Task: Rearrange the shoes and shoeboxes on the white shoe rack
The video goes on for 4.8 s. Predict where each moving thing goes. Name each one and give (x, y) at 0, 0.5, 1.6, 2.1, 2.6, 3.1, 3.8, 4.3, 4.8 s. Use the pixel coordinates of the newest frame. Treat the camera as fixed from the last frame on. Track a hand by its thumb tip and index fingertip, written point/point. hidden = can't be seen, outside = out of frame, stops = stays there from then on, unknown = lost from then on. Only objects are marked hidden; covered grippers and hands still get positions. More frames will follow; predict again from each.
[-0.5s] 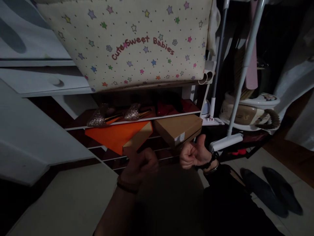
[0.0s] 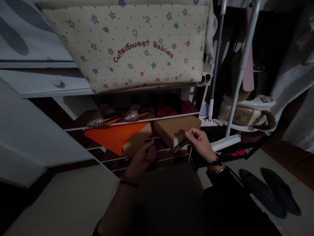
brown UGG shoebox: (177, 131) (177, 131) (175, 135) (180, 145) (180, 163) (183, 164) (174, 141) (170, 131) (170, 133)
orange shoebox: (121, 138) (121, 138) (121, 138) (116, 142) (113, 144) stops
left hand: (154, 139)/(147, 153) (156, 145)/(155, 151) (136, 147)/(144, 145) (122, 149)/(123, 155) (130, 149)/(136, 150) (136, 148)/(145, 148) (151, 149)/(154, 141) (148, 147)/(152, 141) (134, 156)/(137, 156)
right hand: (186, 132)/(189, 140) (194, 133)/(194, 134) (173, 154)/(164, 149) (184, 169)/(174, 165) (202, 208)/(227, 168) (212, 175)/(206, 168) (186, 149)/(183, 148) (177, 128)/(176, 130) (167, 144)/(168, 147)

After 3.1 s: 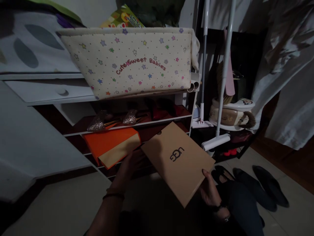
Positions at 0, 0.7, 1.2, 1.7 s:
brown UGG shoebox: (178, 162) (169, 141) (166, 133) (166, 135)
left hand: (134, 150)/(142, 150) (148, 149)/(151, 142) (146, 148)/(149, 142) (132, 158)/(135, 158)
right hand: (204, 170)/(199, 164) (180, 148)/(178, 148) (171, 129)/(172, 132) (163, 145)/(164, 148)

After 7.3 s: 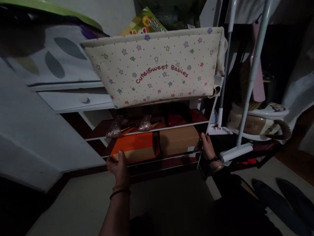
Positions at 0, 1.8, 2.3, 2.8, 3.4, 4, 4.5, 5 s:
glittery high heel: (117, 128) (117, 128) (117, 128) (117, 128) (117, 128) (116, 125) (124, 118) (129, 118)
glittery high heel: (146, 124) (146, 124) (146, 124) (146, 124) (145, 125) (146, 118) (151, 114) (149, 115)
dark red shoe: (176, 119) (174, 111) (173, 111) (174, 112) (177, 114) stops
dark red shoe: (196, 116) (191, 108) (188, 110) (188, 111) (190, 113) stops
left hand: (121, 151)/(115, 154) (178, 111)/(176, 105) (177, 112)/(173, 104) (179, 116)/(171, 107) (121, 135)/(101, 137) (126, 125)/(114, 123) (128, 122)/(119, 110) (133, 120)/(126, 111)
right hand: (201, 134)/(200, 134) (187, 109)/(189, 103) (184, 113)/(187, 105) (185, 115)/(190, 106) (148, 134)/(144, 118) (144, 124)/(142, 115) (143, 114)/(148, 110) unknown

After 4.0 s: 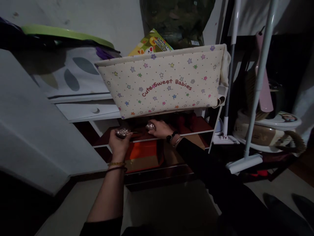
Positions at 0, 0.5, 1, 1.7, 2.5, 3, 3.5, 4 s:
glittery high heel: (123, 133) (130, 127) (135, 126) stops
left hand: (132, 133)/(121, 131) (135, 130)/(126, 119) (139, 128)/(133, 120) (140, 137)/(130, 125) (165, 130)/(161, 125) (186, 123)/(176, 120) (185, 123)/(176, 119) (184, 124)/(174, 117)
right hand: (149, 132)/(148, 124) (148, 123)/(154, 118) unknown

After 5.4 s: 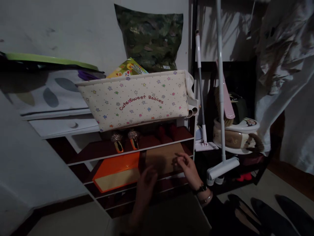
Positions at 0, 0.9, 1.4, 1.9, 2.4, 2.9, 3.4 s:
left hand: (158, 169)/(154, 163) (140, 217)/(126, 168) (147, 212)/(135, 166) (145, 185)/(146, 177) (150, 170)/(147, 179) (160, 172)/(152, 166) (150, 181)/(154, 176)
right hand: (177, 156)/(177, 152) (177, 200)/(177, 153) (183, 197)/(182, 150) (184, 171)/(179, 169) (180, 158)/(188, 167) (180, 156)/(184, 147) (179, 181)/(180, 160)

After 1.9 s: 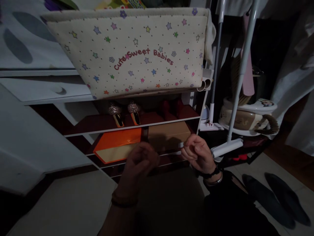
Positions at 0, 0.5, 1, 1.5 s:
left hand: (149, 161)/(151, 153) (152, 147)/(149, 155) (162, 150)/(154, 144) (152, 158)/(156, 154)
right hand: (195, 148)/(190, 146) (187, 137)/(193, 146) (184, 135)/(188, 127) (182, 159)/(184, 139)

